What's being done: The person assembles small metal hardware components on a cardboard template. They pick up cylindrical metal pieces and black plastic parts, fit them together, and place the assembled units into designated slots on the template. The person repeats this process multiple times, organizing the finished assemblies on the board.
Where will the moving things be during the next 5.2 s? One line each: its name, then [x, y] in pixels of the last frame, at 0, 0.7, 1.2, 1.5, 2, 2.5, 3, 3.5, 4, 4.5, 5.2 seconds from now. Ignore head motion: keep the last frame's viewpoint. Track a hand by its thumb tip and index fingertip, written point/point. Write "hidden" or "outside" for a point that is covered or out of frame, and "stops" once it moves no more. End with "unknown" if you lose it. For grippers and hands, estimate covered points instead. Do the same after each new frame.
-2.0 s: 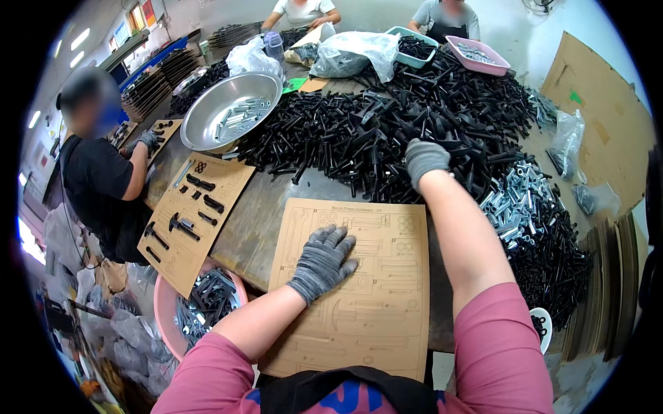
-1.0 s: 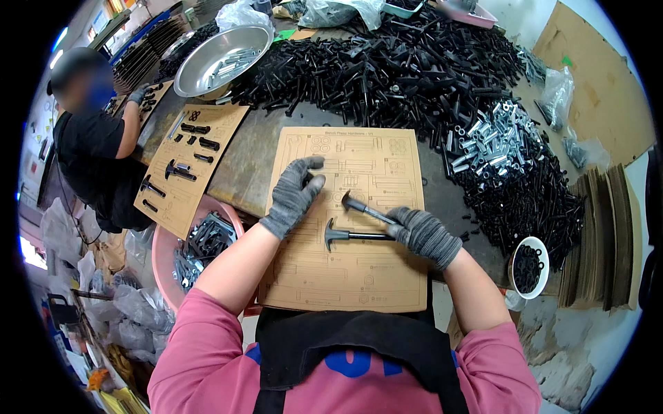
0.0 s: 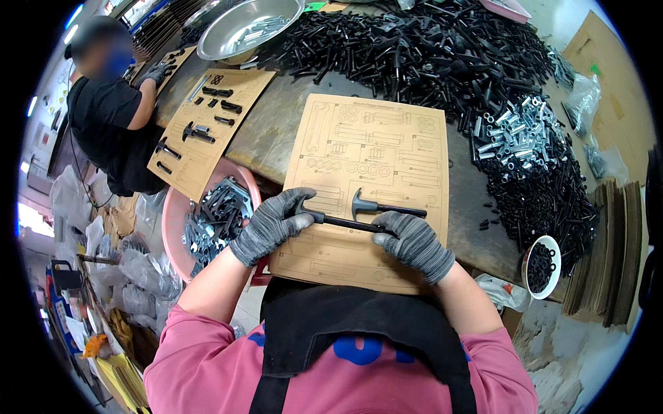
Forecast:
black T-handle pin: [337, 220] [323, 239] stops
left hand: [313, 220]/[313, 194] [295, 257]/[301, 225] [338, 158]/[338, 132] [341, 158]/[340, 136] [344, 156]/[342, 134] [347, 156]/[343, 134] [337, 157]/[336, 137] stops
right hand: [375, 239]/[375, 225] [370, 250]/[369, 239] [484, 159]/[485, 150] [482, 164]/[484, 155] [488, 161]/[484, 154] [401, 197]/[402, 188] [473, 180]/[476, 167] [559, 208]/[578, 202] [571, 201]/[570, 199] [575, 186]/[581, 178] [548, 175]/[552, 162]

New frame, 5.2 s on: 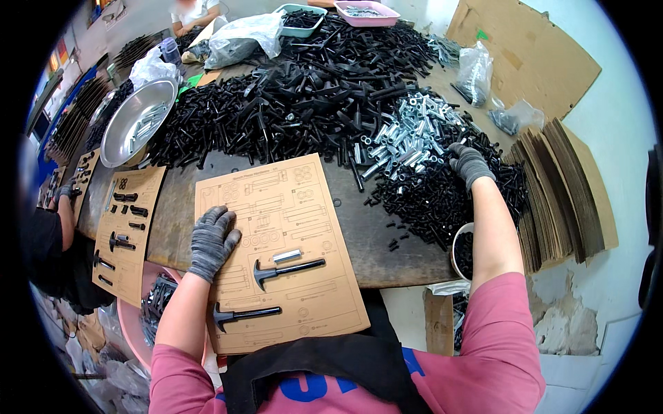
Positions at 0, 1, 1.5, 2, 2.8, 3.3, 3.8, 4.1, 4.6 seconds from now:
long black bolt: hidden [314, 185] [275, 192] [297, 209] [309, 207] stops
long black bolt: hidden [317, 208] [297, 215] [302, 216] [313, 213] stops
right hand: [452, 164]/[452, 149] [335, 198]/[331, 186] [309, 212]/[313, 203] [321, 225]/[316, 216] [364, 233]/[367, 205] [380, 257]/[381, 248] [380, 257]/[381, 250] [384, 254]/[383, 250] [278, 334]/[272, 327]

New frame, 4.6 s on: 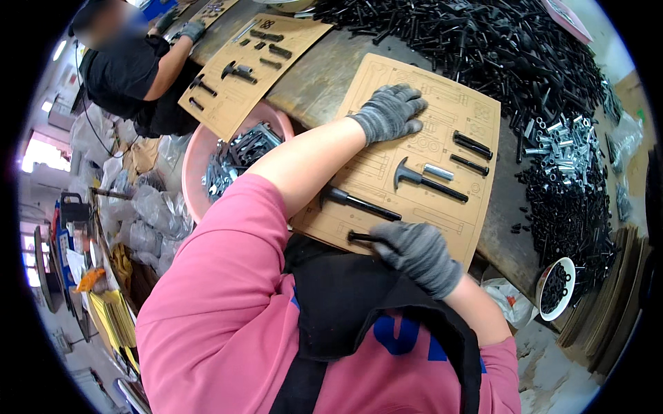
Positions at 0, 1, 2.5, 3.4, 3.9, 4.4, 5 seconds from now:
left hand: [419, 124]/[423, 101] [421, 123]/[423, 101] [507, 225]/[509, 223] [416, 115]/[424, 112] [415, 134]/[423, 120] [426, 138]/[426, 123] [424, 135]/[429, 123]
right hand: [379, 244]/[378, 233] [448, 249]/[452, 243] [515, 241]/[519, 235] [439, 126]/[440, 121] [441, 131]/[439, 125] [441, 131]/[439, 125] [479, 145]/[482, 141]

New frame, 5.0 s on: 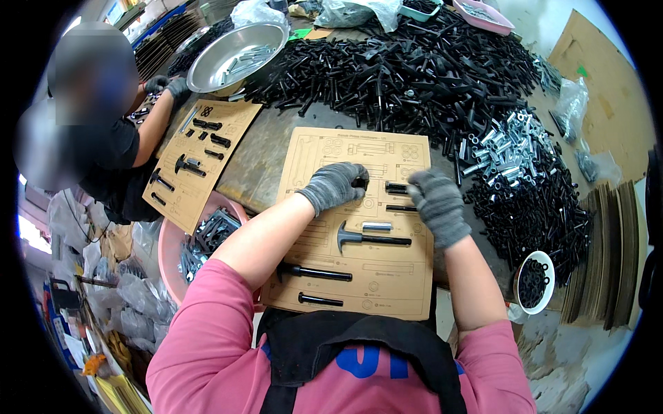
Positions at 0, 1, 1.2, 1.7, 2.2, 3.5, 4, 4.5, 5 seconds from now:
bunch of small black screws: hidden hidden hidden hidden [428, 189] [315, 182] [321, 181] stops
left hand: [360, 192]/[362, 179] [455, 201]/[456, 192] [453, 200]/[452, 195] [441, 191]/[443, 187] [418, 193]/[423, 184] [305, 194]/[305, 174] [323, 190]/[323, 176] [325, 191]/[326, 177] [305, 139]/[294, 128]
right hand: [411, 187]/[413, 181] [478, 226]/[480, 221] [479, 223]/[482, 219] [478, 214]/[482, 212] [470, 201]/[472, 198] [336, 179]/[337, 173] [341, 177]/[340, 174] [343, 175]/[345, 170] [371, 163]/[371, 161]

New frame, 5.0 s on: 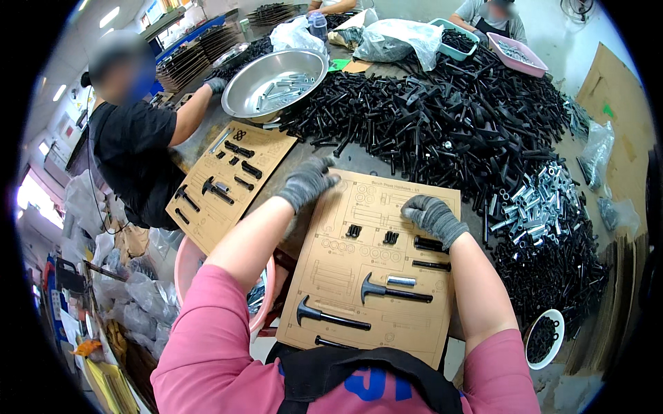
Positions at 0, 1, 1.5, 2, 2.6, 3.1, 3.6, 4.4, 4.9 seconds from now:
pair of black bolts: hidden [324, 160] [339, 154] [339, 154] [344, 157] [370, 185] [360, 209] [351, 202] [370, 210]
pair of black bolts: hidden hidden hidden hidden [345, 151] [380, 189] [351, 180] [439, 214] [409, 217]
left hand: [339, 181]/[329, 167] [321, 165]/[319, 156] [318, 140]/[315, 123] [314, 145]/[319, 134] [338, 162]/[337, 151] [363, 196]/[367, 187] [353, 194]/[357, 184] [434, 230]/[441, 206] [358, 216]/[363, 199]
right hand: [403, 213]/[403, 210] [401, 213]/[402, 210] [403, 213]/[404, 211] [402, 211]/[403, 209] [402, 210]/[404, 208] [374, 195]/[382, 170] [372, 213]/[375, 206] [440, 215]/[445, 206] [414, 222]/[416, 207]

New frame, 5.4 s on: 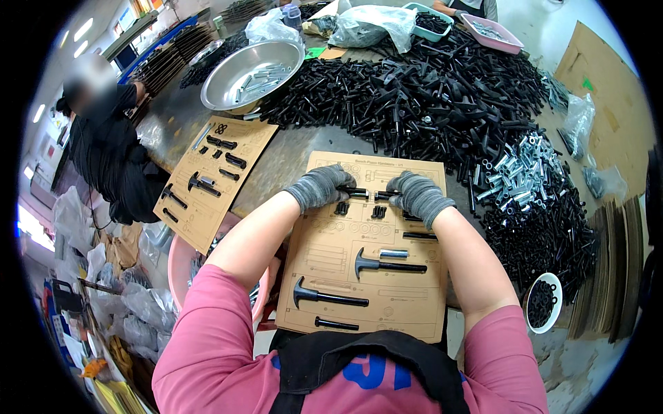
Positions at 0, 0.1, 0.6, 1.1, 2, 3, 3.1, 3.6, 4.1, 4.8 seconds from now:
flat silver wrenches: hidden hidden hidden hidden [218, 280] [220, 253] [214, 246] [342, 217] [360, 221] [371, 224]
left hand: [344, 198]/[352, 186] [345, 198]/[354, 185] [265, 231]/[267, 219] [259, 284]/[250, 267] [251, 282]/[245, 268] [216, 252]/[217, 246] [212, 245]/[214, 238] [342, 232]/[334, 208] [364, 227]/[354, 190] [369, 226]/[363, 199]
right hand: [393, 200]/[391, 189] [391, 201]/[389, 189] [416, 201]/[414, 185] [424, 219]/[419, 204] [422, 227]/[417, 212] [391, 252]/[387, 238] [386, 252]/[382, 240] [343, 248]/[331, 234] [369, 247]/[360, 229] [376, 248]/[373, 225]

